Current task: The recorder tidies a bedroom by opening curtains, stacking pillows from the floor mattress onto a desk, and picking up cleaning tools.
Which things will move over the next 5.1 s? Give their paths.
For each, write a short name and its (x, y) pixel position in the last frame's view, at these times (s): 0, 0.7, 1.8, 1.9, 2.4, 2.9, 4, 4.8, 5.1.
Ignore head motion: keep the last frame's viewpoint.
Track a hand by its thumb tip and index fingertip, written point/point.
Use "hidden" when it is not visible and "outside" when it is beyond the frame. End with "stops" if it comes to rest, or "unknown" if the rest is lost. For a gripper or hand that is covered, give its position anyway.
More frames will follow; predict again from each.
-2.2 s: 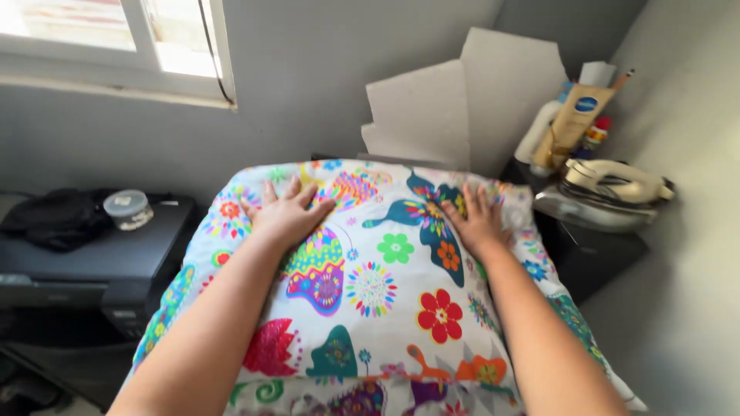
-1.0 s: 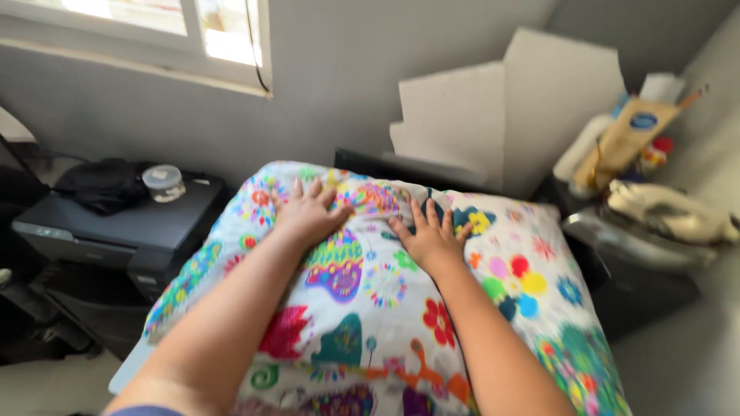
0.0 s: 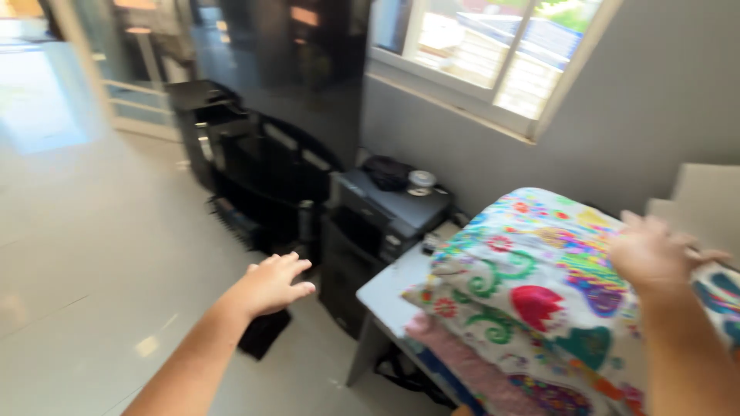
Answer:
left hand: (309, 288)/(304, 263) outside unknown
right hand: (606, 248)/(616, 240) outside outside outside unknown

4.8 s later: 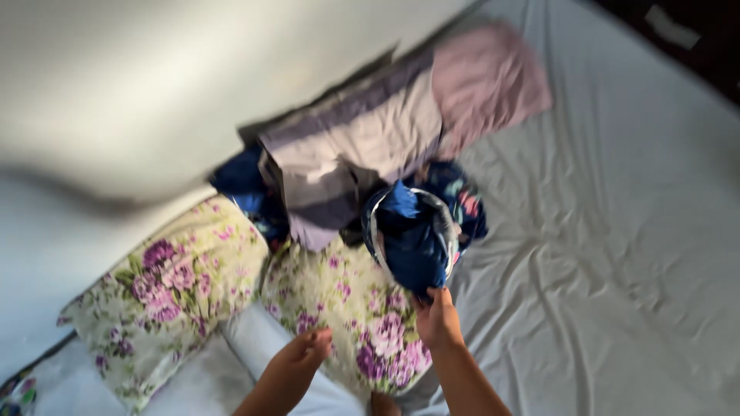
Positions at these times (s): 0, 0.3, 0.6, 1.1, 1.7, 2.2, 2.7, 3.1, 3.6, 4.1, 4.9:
navy blue floral pillow: (424, 225) (426, 258) (466, 349) outside outside outside hidden hidden hidden hidden hidden
left hand: (323, 346)/(327, 333) (322, 301)/(275, 255) (370, 348)/(363, 289) outside outside unknown
right hand: (431, 288)/(429, 279) (504, 299)/(512, 275) outside outside outside unknown

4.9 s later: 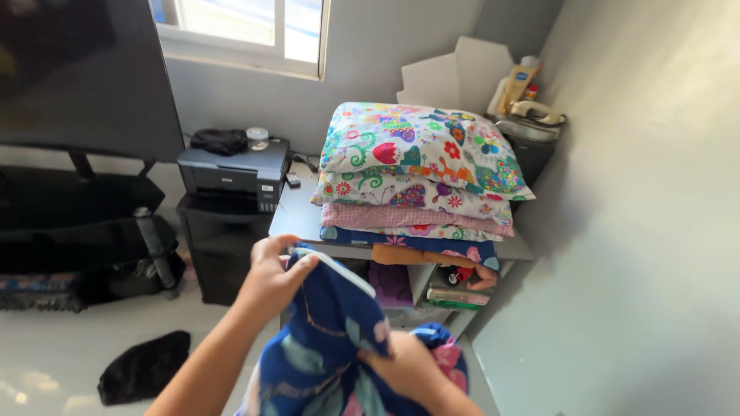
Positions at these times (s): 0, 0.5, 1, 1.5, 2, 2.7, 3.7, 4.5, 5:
navy blue floral pillow: (341, 352) (436, 186) (441, 63) (422, 130) (424, 145) (424, 145) (424, 145) (424, 145) hidden
left hand: (311, 263)/(294, 246) (292, 249)/(261, 242) (346, 39)/(341, 24) (372, 107)/(368, 96) (400, 85)/(396, 69) (419, 119)/(415, 107) (374, 125)/(365, 116) (264, 175)/(251, 174) outside
right hand: (360, 356)/(362, 339) (524, 136)/(510, 137) (580, 36)/(569, 47) (505, 142)/(502, 149) (475, 89)/(492, 64) (452, 131)/(455, 122) (410, 123)/(418, 120) (355, 104)/(354, 92) (165, 258)/(137, 243)

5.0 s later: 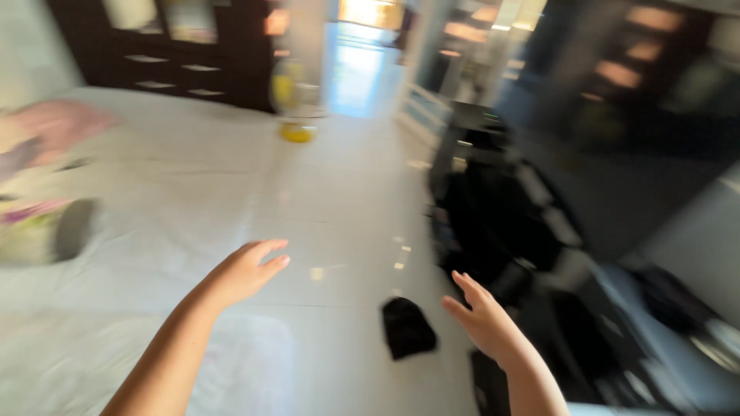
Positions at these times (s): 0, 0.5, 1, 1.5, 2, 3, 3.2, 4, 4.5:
left hand: (287, 260)/(285, 244) (109, 267)/(109, 260) (102, 186)/(94, 178) (17, 210)/(2, 203) outside outside outside outside outside
right hand: (444, 300)/(456, 271) (293, 244)/(303, 230) (233, 163)/(239, 161) (144, 147)/(146, 146) (20, 130)/(28, 130) outside outside outside outside

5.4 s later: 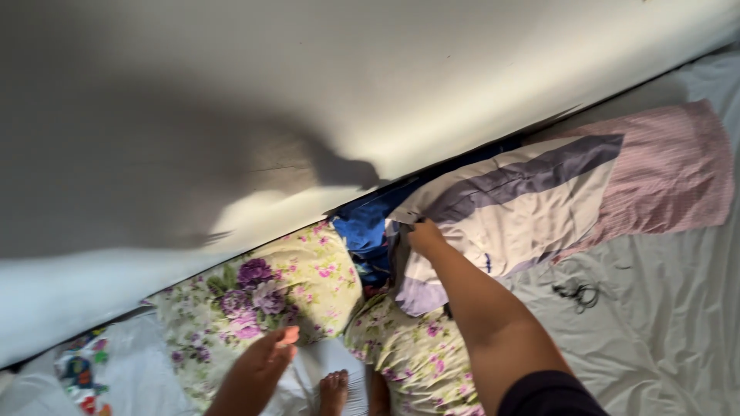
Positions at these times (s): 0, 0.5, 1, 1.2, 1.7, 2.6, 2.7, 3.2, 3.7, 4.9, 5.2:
purple and light gray striped pillow: (503, 214) (527, 236) outside outside hidden hidden hidden hidden hidden hidden hidden
left hand: (292, 349)/(293, 332) (382, 340)/(385, 307) outside outside unknown
right hand: (412, 232)/(415, 227) (532, 247)/(543, 248) unknown

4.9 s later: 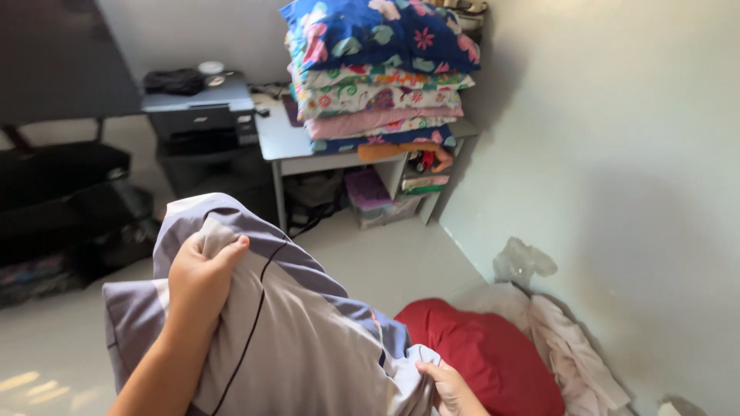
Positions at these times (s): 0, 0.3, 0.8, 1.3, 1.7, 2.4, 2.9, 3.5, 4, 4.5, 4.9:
purple and light gray striped pillow: (283, 329) (332, 233) (381, 78) outside outside outside outside outside outside outside hidden
left hand: (243, 236)/(238, 242) (291, 155)/(284, 156) outside outside outside outside (370, 3)/outside (346, 11)/(333, 2) (304, 34)/(288, 28) (114, 149)/(70, 136) outside
right hand: (420, 362)/(411, 354) (449, 256)/(446, 249) (503, 83)/(511, 66) outside outside outside (397, 10)/(401, 8) (399, 8)/(404, 5) (419, 5)/outside (247, 57)/(238, 36) (92, 177)/(66, 159)

